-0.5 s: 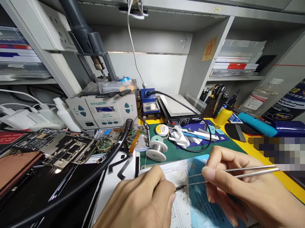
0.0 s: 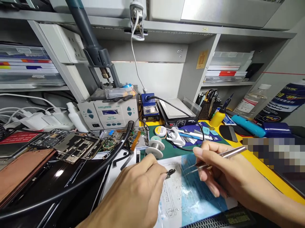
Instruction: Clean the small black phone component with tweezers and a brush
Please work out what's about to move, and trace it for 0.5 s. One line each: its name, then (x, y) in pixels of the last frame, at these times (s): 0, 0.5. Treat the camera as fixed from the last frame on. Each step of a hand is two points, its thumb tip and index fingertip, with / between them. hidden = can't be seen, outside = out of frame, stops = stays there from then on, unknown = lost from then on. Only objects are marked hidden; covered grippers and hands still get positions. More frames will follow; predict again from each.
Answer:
metal tweezers: (218, 158) (221, 153)
right hand: (187, 152)/(204, 167) (185, 166)/(189, 166)

